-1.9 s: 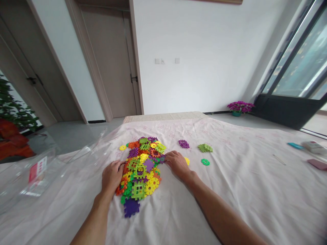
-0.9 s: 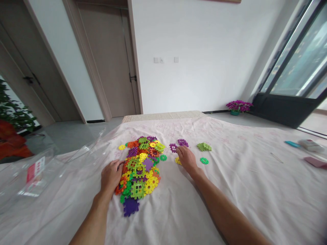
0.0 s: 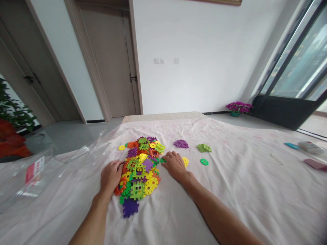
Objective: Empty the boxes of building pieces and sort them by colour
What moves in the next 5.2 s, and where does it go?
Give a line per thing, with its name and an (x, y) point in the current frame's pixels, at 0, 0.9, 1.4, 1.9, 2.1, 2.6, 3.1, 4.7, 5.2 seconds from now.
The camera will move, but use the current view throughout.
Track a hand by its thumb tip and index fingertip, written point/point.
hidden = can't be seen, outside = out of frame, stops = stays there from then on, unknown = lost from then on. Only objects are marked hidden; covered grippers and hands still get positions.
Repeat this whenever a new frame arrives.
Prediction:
green flower disc: (163, 161) (199, 160) (199, 160) (199, 160) (199, 160) (199, 160) (199, 160) hidden hidden
orange square tile: (156, 177) (156, 177) (157, 177) (168, 163) (175, 155) (209, 143) hidden hidden (210, 147)
right hand: (162, 163)/(162, 160) (201, 157)/(198, 157) (159, 178)/(163, 179) (173, 160)/(176, 163) (180, 153)/(182, 157) (213, 145)/(212, 148) unknown

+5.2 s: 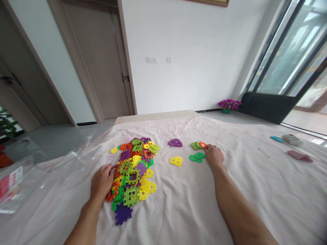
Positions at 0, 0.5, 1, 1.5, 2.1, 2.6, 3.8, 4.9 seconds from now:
orange square tile: (203, 144) (212, 147) stops
pile of colourful building pieces: (133, 173) (133, 173) (133, 173) (133, 173) (135, 172) hidden (136, 166) (136, 166)
lime square frame piece: hidden hidden hidden hidden hidden hidden (158, 159) (197, 142)
right hand: (206, 149)/(205, 148) (217, 148)/(218, 145) (200, 149)/(199, 145) (177, 153)/(174, 150) (151, 165)/(149, 163) (153, 164)/(151, 162) (163, 160)/(161, 154) (197, 144)/(199, 141)

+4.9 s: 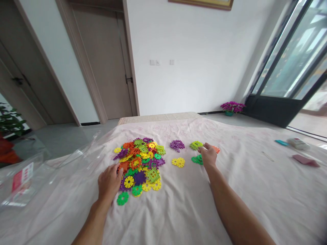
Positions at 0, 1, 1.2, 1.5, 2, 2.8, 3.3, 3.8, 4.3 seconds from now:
purple square tile: (159, 163) (166, 153) (173, 144) (173, 147) (173, 147) (173, 147) (173, 147) hidden hidden
green flower disc: (158, 157) (158, 157) (158, 157) (158, 157) (162, 159) (200, 161) (202, 157) stops
purple gear piece: (153, 165) (153, 165) (153, 165) (153, 165) (153, 165) (153, 165) (160, 171) (173, 150) (174, 146)
right hand: (199, 146)/(201, 143) (171, 153)/(169, 154) (177, 148)/(177, 145) (167, 157)/(165, 156) (164, 156)/(166, 159) (199, 156)/(199, 156) (164, 179)/(160, 168) (176, 150)/(178, 152) (166, 167)/(164, 160)

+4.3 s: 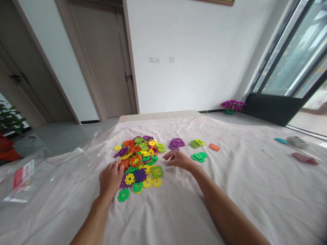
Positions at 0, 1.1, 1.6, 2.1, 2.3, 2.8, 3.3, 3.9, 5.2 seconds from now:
yellow flower disc: hidden (155, 170) (154, 170) (169, 157) (176, 157) (175, 159) hidden hidden hidden
yellow flower disc: hidden (156, 175) (156, 175) (156, 175) (156, 175) (156, 174) (172, 158) (176, 157) hidden
yellow flower disc: (157, 182) (157, 182) (157, 182) (157, 182) (157, 182) (157, 182) (157, 182) (157, 182) (175, 158)

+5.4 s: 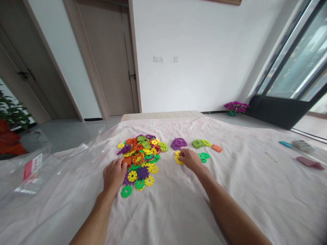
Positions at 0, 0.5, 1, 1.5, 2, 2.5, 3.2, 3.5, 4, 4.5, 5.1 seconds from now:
yellow flower disc: (154, 169) (154, 169) (155, 168) (177, 155) (178, 154) (178, 154) hidden hidden hidden hidden hidden
yellow flower disc: (149, 181) (149, 181) (149, 181) (149, 181) (149, 181) (152, 178) (174, 159) (174, 159) hidden hidden hidden
dark purple square tile: (143, 173) (143, 173) (143, 173) (143, 173) (143, 173) (143, 173) (143, 173) (143, 177) (158, 157) (185, 140) (185, 143)
right hand: (182, 158)/(181, 157) (155, 171)/(159, 168) (156, 173)/(158, 166) (178, 155)/(177, 154) (157, 172)/(158, 170) (152, 180)/(153, 176) (168, 162)/(166, 158) (147, 185)/(143, 172) (164, 154)/(161, 157) (189, 141)/(188, 145) (171, 154)/(167, 146)

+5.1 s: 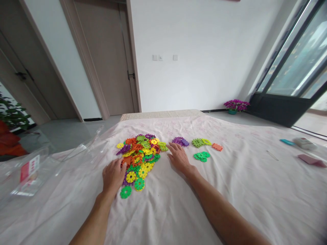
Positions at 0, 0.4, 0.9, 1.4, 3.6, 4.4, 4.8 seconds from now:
lime square frame piece: (162, 146) (162, 146) (166, 141) (197, 137) hidden (200, 139) (200, 139)
lime toothed building piece: hidden hidden (164, 148) (164, 148) (195, 140) stops
right hand: (170, 153)/(167, 146) (164, 150)/(163, 145) (171, 143)/(170, 144) (199, 140)/(199, 139) (196, 141)/(195, 137) (163, 152)/(162, 151) (171, 146)/(168, 143)

